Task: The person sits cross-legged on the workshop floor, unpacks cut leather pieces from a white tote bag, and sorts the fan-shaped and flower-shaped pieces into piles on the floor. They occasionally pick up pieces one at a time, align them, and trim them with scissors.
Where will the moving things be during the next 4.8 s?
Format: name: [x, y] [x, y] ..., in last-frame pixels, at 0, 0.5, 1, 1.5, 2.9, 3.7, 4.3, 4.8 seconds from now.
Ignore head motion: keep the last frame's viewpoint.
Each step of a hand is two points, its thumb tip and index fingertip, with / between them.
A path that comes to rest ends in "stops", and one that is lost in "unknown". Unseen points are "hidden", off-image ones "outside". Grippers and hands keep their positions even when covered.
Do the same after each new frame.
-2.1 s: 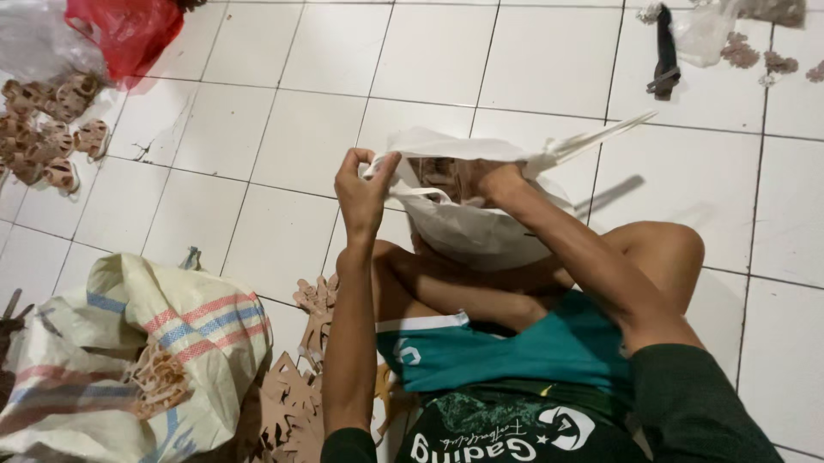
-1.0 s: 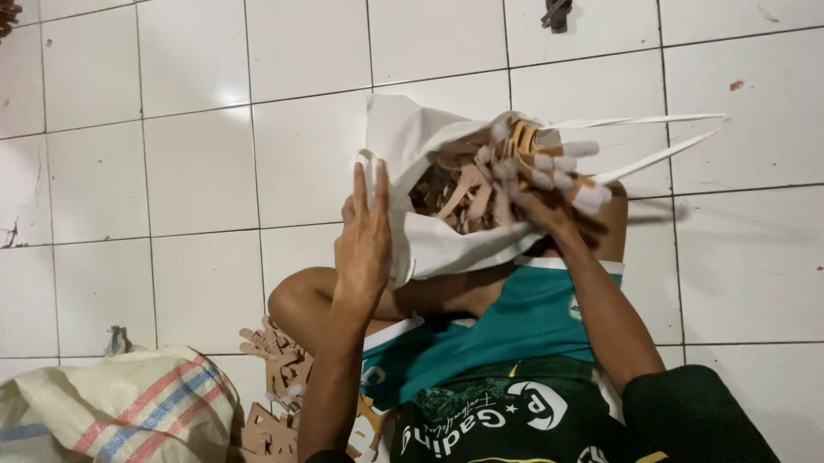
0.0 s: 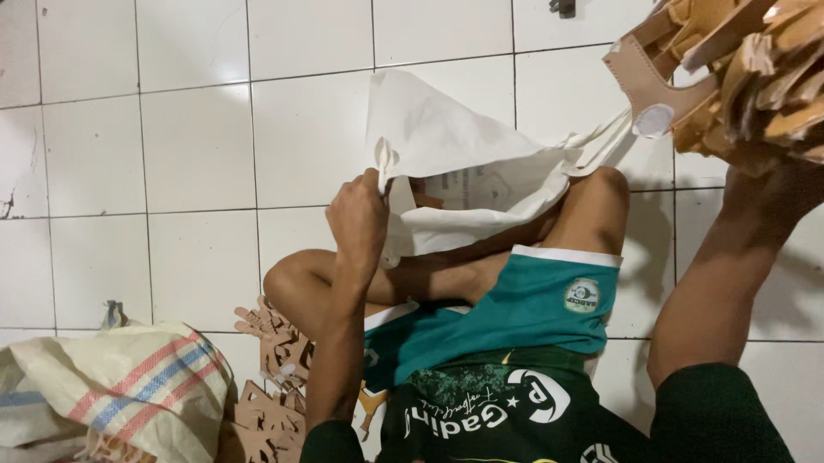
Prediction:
white tote bag: [463, 174] [434, 173] [454, 175] [448, 157] [430, 184] [428, 157] [424, 136] [426, 142]
large bundle of tan and ochre leather pieces: [734, 77] [613, 33] [561, 41] [555, 36] stops
thick stack of fan-shaped leather pieces: hidden hidden hidden hidden hidden hidden [442, 182] [506, 202]
left hand: [385, 181]/[373, 182] [370, 182]/[353, 213] [380, 189]/[359, 176] [388, 189]/[372, 168] [376, 210]/[371, 204] [348, 174]/[356, 186] [346, 162]/[341, 169] [382, 191]/[369, 184]
right hand: [802, 92]/[769, 76] [658, 29]/[650, 65] [575, 69]/[588, 74] [479, 181]/[485, 170] [421, 198]/[426, 209] [412, 179]/[409, 191] [444, 173]/[442, 169] [521, 192]/[520, 173]

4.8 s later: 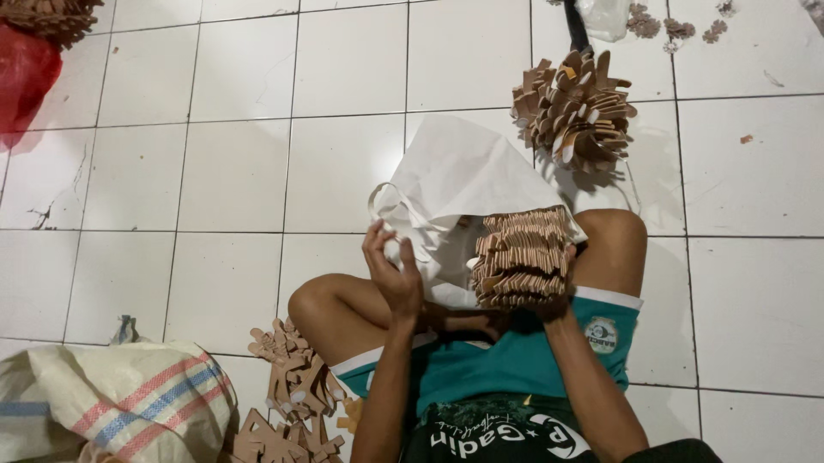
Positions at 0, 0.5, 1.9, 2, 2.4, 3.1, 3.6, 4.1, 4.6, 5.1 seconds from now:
white tote bag: [453, 199] [440, 167] [463, 200] [463, 203] [462, 206] [467, 205] [475, 207] [489, 222] [381, 148] [90, 151]
thick stack of fan-shaped leather pieces: [521, 257] [470, 257] [301, 174] [324, 196] [327, 200] [341, 216] [342, 220] [336, 224] stops
tied stack of fan-shaped leather pieces: hidden hidden hidden hidden hidden hidden hidden hidden [547, 206] [413, 173]
pale tie strip: hidden hidden [231, 199] [270, 193] [331, 204] hidden hidden [328, 232] stops
left hand: [407, 241]/[395, 233] [491, 325]/[422, 237] [333, 197]/[294, 177] [338, 213]/[319, 180] [361, 234]/[343, 207] [380, 217]/[324, 187] [386, 218]/[334, 183] [450, 180]/[439, 199] [211, 60]/[229, 83] outside
right hand: [537, 250]/[535, 231] [501, 294]/[495, 240] [464, 253]/[465, 245] [468, 254]/[468, 247] [496, 207]/[490, 198] [471, 179]/[470, 162] [493, 197]/[490, 178] [528, 250]/[523, 227] [569, 239]/[554, 218] [416, 208]/[422, 168]

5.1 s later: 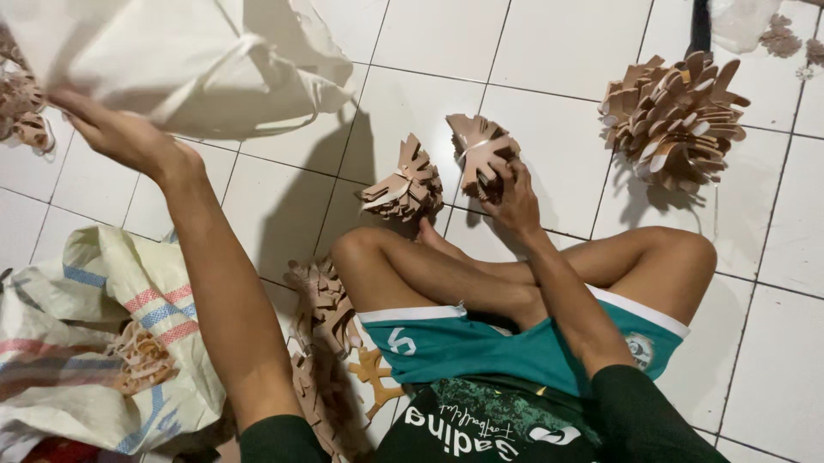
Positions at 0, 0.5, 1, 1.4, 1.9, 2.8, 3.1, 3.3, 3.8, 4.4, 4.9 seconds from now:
white tote bag: [187, 62] [290, 187] [283, 192] [283, 192] [283, 192] [274, 168] [278, 176] [267, 197] [212, 195] [278, 181] [327, 173]
large bundle of tan and ochre leather pieces: [673, 122] [673, 122] [673, 122] [673, 122] [674, 130] [622, 67] [496, 17] [376, 76] [351, 196] [363, 141] [461, 46]
thick stack of fan-shaped leather pieces: [406, 184] [406, 184] [415, 183] [432, 182] [429, 180] [409, 182] stops
pale tie strip: [395, 189] [395, 189] [404, 189] [412, 190] [421, 190] [420, 197] [420, 197] [420, 197] hidden hidden hidden
left hand: [58, 97]/[48, 79] [208, 240]/[208, 251] [414, 182]/[383, 166] [434, 185]/[413, 183] [405, 190]/[385, 185] [244, 183]/[217, 174] [262, 191]/[258, 182] [264, 196]/[244, 160] [276, 196]/[278, 152] [290, 197]/[277, 202] [349, 207]/[327, 178]
right hand: [476, 190]/[496, 152] [490, 216]/[524, 172] [490, 174]/[527, 146] [502, 190]/[526, 163] [687, 199]/[736, 146] [640, 115]/[643, 95] [538, 23]/[526, 28] [403, 97]/[401, 86] [345, 172]/[349, 171] [385, 143]/[390, 143] [459, 93]/[454, 100]

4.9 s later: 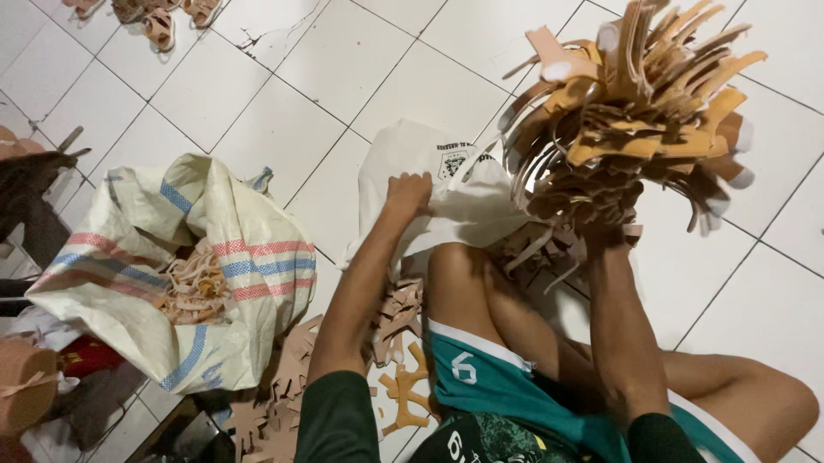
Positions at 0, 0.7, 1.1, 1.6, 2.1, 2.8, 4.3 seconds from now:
white tote bag: [438, 186] [389, 203] [391, 191] [455, 124] [493, 105] [597, 97] [484, 146]
large bundle of tan and ochre leather pieces: [624, 116] [482, 199] [517, 195] hidden hidden [576, 154] [476, 127]
left hand: [435, 220]/[424, 184] [419, 112]/[409, 137] [418, 105]/[408, 130] [542, 188]/[538, 159] [504, 176]/[511, 168] [589, 249]/[594, 258] [493, 167]/[490, 192]
right hand: [603, 161]/[590, 163] [503, 184]/[500, 188] [554, 193]/[548, 193] [505, 152]/[511, 152] [529, 129]/[537, 128] [528, 109]/[543, 108] [511, 158]/[559, 140]

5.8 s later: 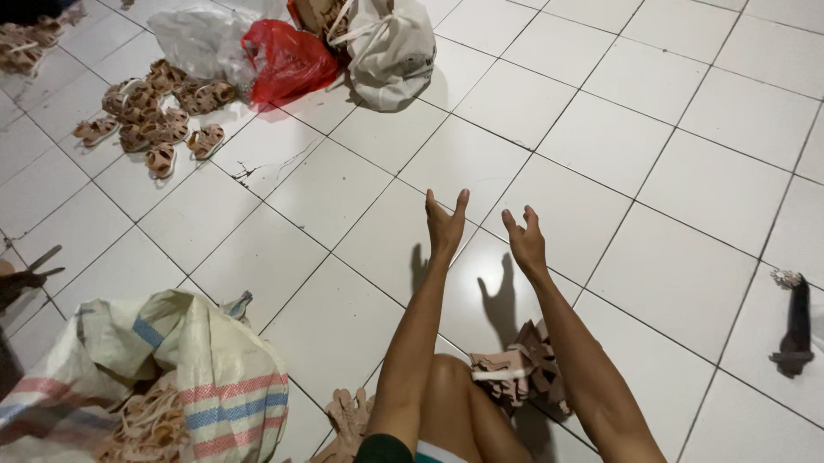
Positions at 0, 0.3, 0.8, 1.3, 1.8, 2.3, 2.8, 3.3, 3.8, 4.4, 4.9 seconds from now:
thick stack of fan-shaped leather pieces: [502, 376] [502, 376] [567, 399] [559, 414] [559, 415] [551, 409] [551, 426] [456, 361] [467, 361] [575, 398] [603, 406]
tied stack of fan-shaped leather pieces: [543, 364] [543, 364] [606, 373] [605, 368] [605, 368] [605, 368] [605, 368] [605, 368] [602, 362] [469, 321] [469, 321]
pale tie strip: [500, 374] [500, 374] [543, 402] [556, 418] [548, 415] [580, 415] [606, 415] [650, 414] outside stops
left hand: [468, 188]/[427, 186] [507, 315]/[482, 298] [553, 379]/[533, 382] [549, 390]/[532, 373] [553, 405]/[519, 360] [548, 399]/[516, 355] [551, 404]/[526, 351] [435, 353]/[435, 348] [440, 349]/[458, 342] [554, 376]/[551, 367] [561, 373]/[562, 367]
right hand: [502, 207]/[528, 201] [602, 298]/[628, 293] [605, 375]/[641, 367] [557, 389]/[564, 377] [568, 398]/[566, 404] [596, 433]/[605, 424] [543, 376]/[540, 386] [823, 410]/[804, 443] [596, 366]/[626, 340] [605, 374]/[582, 357] [599, 391]/[611, 380]

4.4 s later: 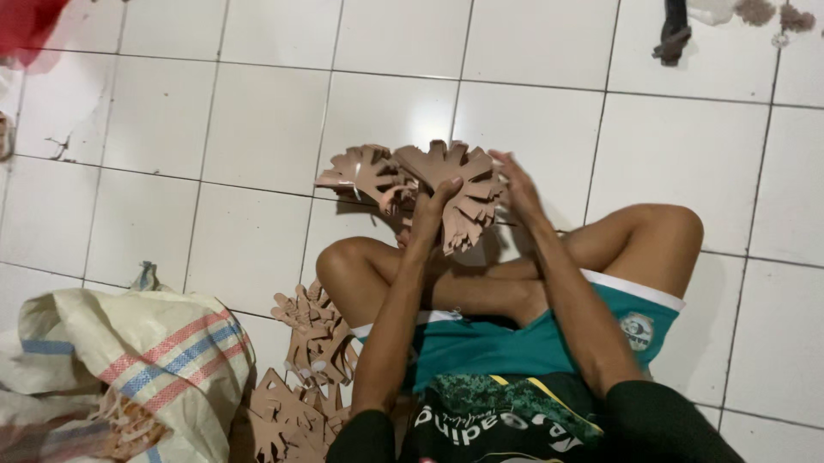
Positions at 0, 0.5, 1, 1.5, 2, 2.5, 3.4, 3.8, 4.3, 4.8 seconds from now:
thick stack of fan-shaped leather pieces: [455, 189] [488, 183] [494, 182] [494, 184] [491, 190] stops
fan-shaped leather piece: hidden hidden [497, 166] [601, 131] [597, 132] [597, 132] hidden hidden hidden hidden
fan-shaped leather piece: hidden hidden hidden hidden [495, 177] [631, 117] [603, 135] hidden hidden hidden
fan-shaped leather piece: hidden hidden hidden hidden hidden hidden [493, 182] [602, 120] [607, 134] [607, 135]
left hand: [455, 182]/[460, 177] [470, 178]/[477, 172] [491, 189]/[474, 176] [483, 182]/[479, 176] [487, 186]/[474, 178] [487, 189]/[473, 181] [488, 189]/[472, 183] [488, 188]/[475, 183] [485, 189]/[474, 184] [482, 184]/[475, 183]
right hand: [509, 156]/[489, 153] [509, 175]/[518, 159] [534, 162]/[537, 157] [630, 128]/[647, 125] [528, 172]/[532, 168] [670, 117]/[666, 111] [527, 174]/[531, 171] [637, 123]/[635, 112] [621, 135]/[641, 128] [521, 172]/[524, 165]

